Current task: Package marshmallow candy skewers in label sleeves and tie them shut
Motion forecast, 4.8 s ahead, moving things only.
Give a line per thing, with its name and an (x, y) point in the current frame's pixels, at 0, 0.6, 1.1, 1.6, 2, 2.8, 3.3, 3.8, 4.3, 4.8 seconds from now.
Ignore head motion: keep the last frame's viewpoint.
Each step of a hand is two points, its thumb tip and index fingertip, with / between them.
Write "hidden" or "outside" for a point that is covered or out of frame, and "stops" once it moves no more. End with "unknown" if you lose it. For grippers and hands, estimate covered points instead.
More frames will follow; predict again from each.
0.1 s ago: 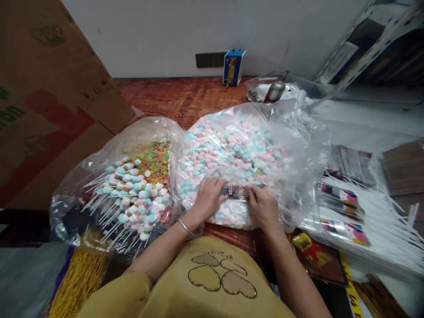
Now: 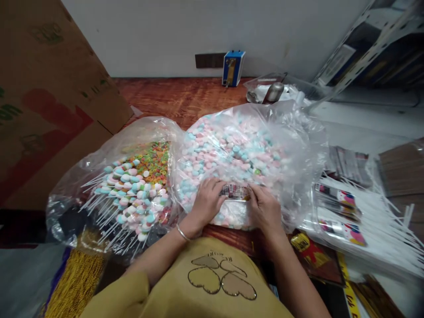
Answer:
printed clear label sleeve: (235, 191) (224, 198) (211, 202) (206, 199) (202, 200) (202, 200) (200, 202) (196, 204) (189, 206) (67, 261)
left hand: (225, 197)/(229, 188) (225, 205)/(222, 201) (209, 204)/(206, 208) (194, 194)/(196, 200) (191, 195)/(194, 201) (200, 199)/(198, 198) (204, 200)/(199, 202) (193, 193)/(196, 200) (185, 192)/(189, 203) (32, 263)/(63, 261)
right hand: (251, 190)/(246, 187) (235, 210)/(234, 206) (223, 209)/(224, 221) (218, 214)/(224, 207) (218, 211)/(220, 207) (213, 210)/(208, 209) (213, 212)/(207, 208) (203, 219)/(203, 211) (196, 225)/(192, 215) (155, 219)/(150, 213)

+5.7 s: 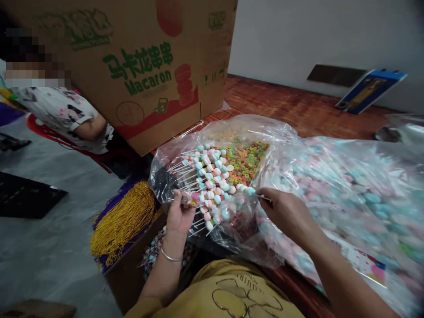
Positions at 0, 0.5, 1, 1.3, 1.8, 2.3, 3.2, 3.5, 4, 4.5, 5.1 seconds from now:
printed clear label sleeve: (187, 199) (192, 199) (190, 200) (202, 198) (241, 200) (268, 211) (267, 211) (271, 214) (275, 215) (289, 222) (291, 215)
marshmallow candy skewer: hidden hidden hidden (256, 188) (291, 230) (325, 253) (312, 250) (311, 252) (314, 250) (313, 255) (301, 242)
left hand: (177, 189)/(180, 198) (181, 191)/(183, 196) (180, 191)/(181, 198) (192, 187)/(192, 191) (238, 187)/(229, 198) (273, 202)/(253, 209) (281, 206)/(255, 206) (283, 208)/(257, 206) (290, 209)/(262, 207) (306, 218)/(283, 210) (313, 210)/(301, 214)
right hand: (263, 199)/(258, 201) (250, 188)/(243, 186) (226, 170)/(216, 167) (283, 189)/(276, 194) (331, 269)/(317, 255) (387, 312)/(364, 280) (362, 301)/(340, 282) (363, 308)/(337, 299) (356, 299)/(342, 293) (359, 298)/(340, 306) (333, 285)/(317, 293)

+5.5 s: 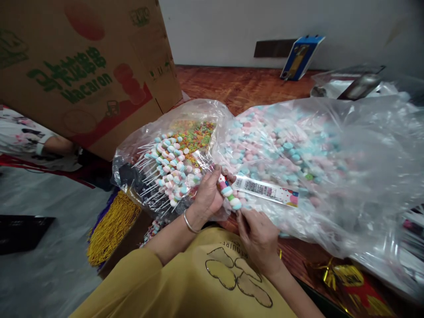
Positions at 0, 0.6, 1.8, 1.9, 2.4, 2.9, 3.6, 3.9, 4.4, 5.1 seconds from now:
printed clear label sleeve: (211, 170) (217, 170) (221, 167) (222, 171) (228, 167) (237, 174) (226, 170) (227, 171) (233, 164) (240, 167)
marshmallow candy skewer: (227, 190) (229, 183) (231, 180) (230, 181) (235, 177) (240, 178) (236, 181) (235, 181) (242, 176) (245, 176)
left hand: (224, 162)/(220, 169) (232, 170)/(233, 179) (237, 164)/(232, 167) (232, 160)/(227, 159) (241, 159)/(237, 170) (251, 170)/(242, 161) (232, 157)/(230, 153) (235, 155)/(232, 159) (243, 172)/(250, 166) (250, 173)/(252, 169)
right hand: (240, 213)/(237, 218) (239, 204)/(237, 212) (243, 204)/(238, 208) (244, 205)/(239, 207) (246, 200)/(242, 204) (253, 204)/(248, 203) (253, 205)/(248, 205) (252, 210)/(245, 204) (259, 206)/(253, 209) (256, 209)/(250, 200)

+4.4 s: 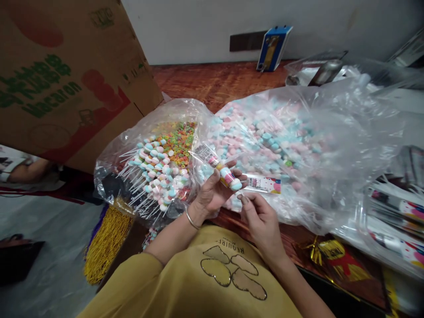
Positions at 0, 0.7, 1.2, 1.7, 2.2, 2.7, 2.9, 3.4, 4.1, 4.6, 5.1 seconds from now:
printed clear label sleeve: (213, 162) (220, 164) (214, 167) (220, 169) (222, 165) (221, 163) (227, 167) (229, 166) (229, 164) (226, 164) (227, 170)
marshmallow candy skewer: (224, 172) (227, 172) (221, 175) (225, 175) (225, 171) (226, 169) (228, 168) (228, 165) (228, 161) (225, 161) (227, 170)
left hand: (222, 168)/(231, 161) (229, 169)/(232, 164) (217, 146)/(214, 158) (227, 151)/(223, 164) (235, 158)/(230, 169) (233, 160)/(234, 169) (239, 169)/(243, 177) (240, 168)/(240, 169) (245, 181)/(255, 182) (236, 184)/(235, 187) (240, 187)/(235, 198)
right hand: (243, 198)/(238, 202) (240, 202)/(235, 194) (235, 203)/(229, 202) (241, 193)/(234, 204) (237, 198)/(234, 203) (239, 199)/(236, 204) (241, 195)/(238, 200) (239, 193)/(237, 201) (243, 192)/(237, 197) (235, 195)/(233, 203) (244, 190)/(242, 198)

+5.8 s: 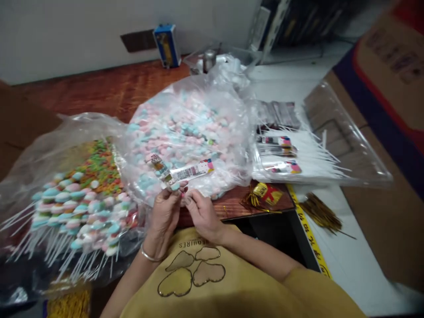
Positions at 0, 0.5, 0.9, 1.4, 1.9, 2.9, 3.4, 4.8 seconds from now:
printed clear label sleeve: (163, 171) (184, 168) (187, 174) (204, 182) (208, 182) (220, 179) (224, 178) (204, 164)
marshmallow candy skewer: (163, 171) (184, 168) (187, 174) (204, 183) (208, 183) (220, 179) (223, 179) (204, 165)
gold twist tie: hidden hidden (226, 207) (224, 204) (218, 196) (205, 194) (207, 189) (202, 186)
left hand: (182, 191)/(180, 187) (199, 186)/(195, 185) (196, 191)/(195, 191) (207, 202)/(208, 202) (211, 202)/(213, 204) (202, 194)/(206, 200) (202, 194)/(208, 189) (203, 185)/(206, 192)
right hand: (182, 196)/(185, 203) (242, 211)/(238, 214) (226, 211)/(227, 214) (223, 198)/(227, 203) (220, 193)/(224, 198) (211, 202)/(212, 208) (211, 195)/(214, 203) (205, 192)/(206, 184)

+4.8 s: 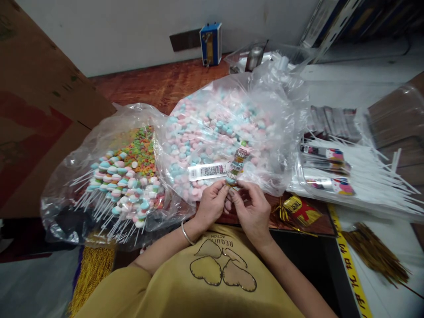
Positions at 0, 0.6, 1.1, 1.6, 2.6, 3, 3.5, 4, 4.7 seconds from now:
printed clear label sleeve: (238, 163) (240, 166) (240, 167) (219, 216) (124, 253) (85, 268) hidden hidden hidden
marshmallow candy skewer: (237, 165) (239, 167) (239, 168) (219, 216) (124, 253) (85, 268) hidden hidden hidden
gold twist tie: (231, 185) (231, 186) (232, 187) (231, 197) hidden hidden hidden hidden hidden
left hand: (233, 184)/(234, 192) (234, 188)/(235, 197) (236, 190)/(240, 197) (227, 193)/(234, 196) (194, 219)/(207, 198) (99, 272)/(100, 262) (191, 228)/(200, 213) (224, 191)/(228, 188) (199, 166)/(199, 168)
right hand: (234, 191)/(236, 184) (231, 189)/(234, 193) (235, 191)/(233, 194) (236, 194)/(239, 200) unknown

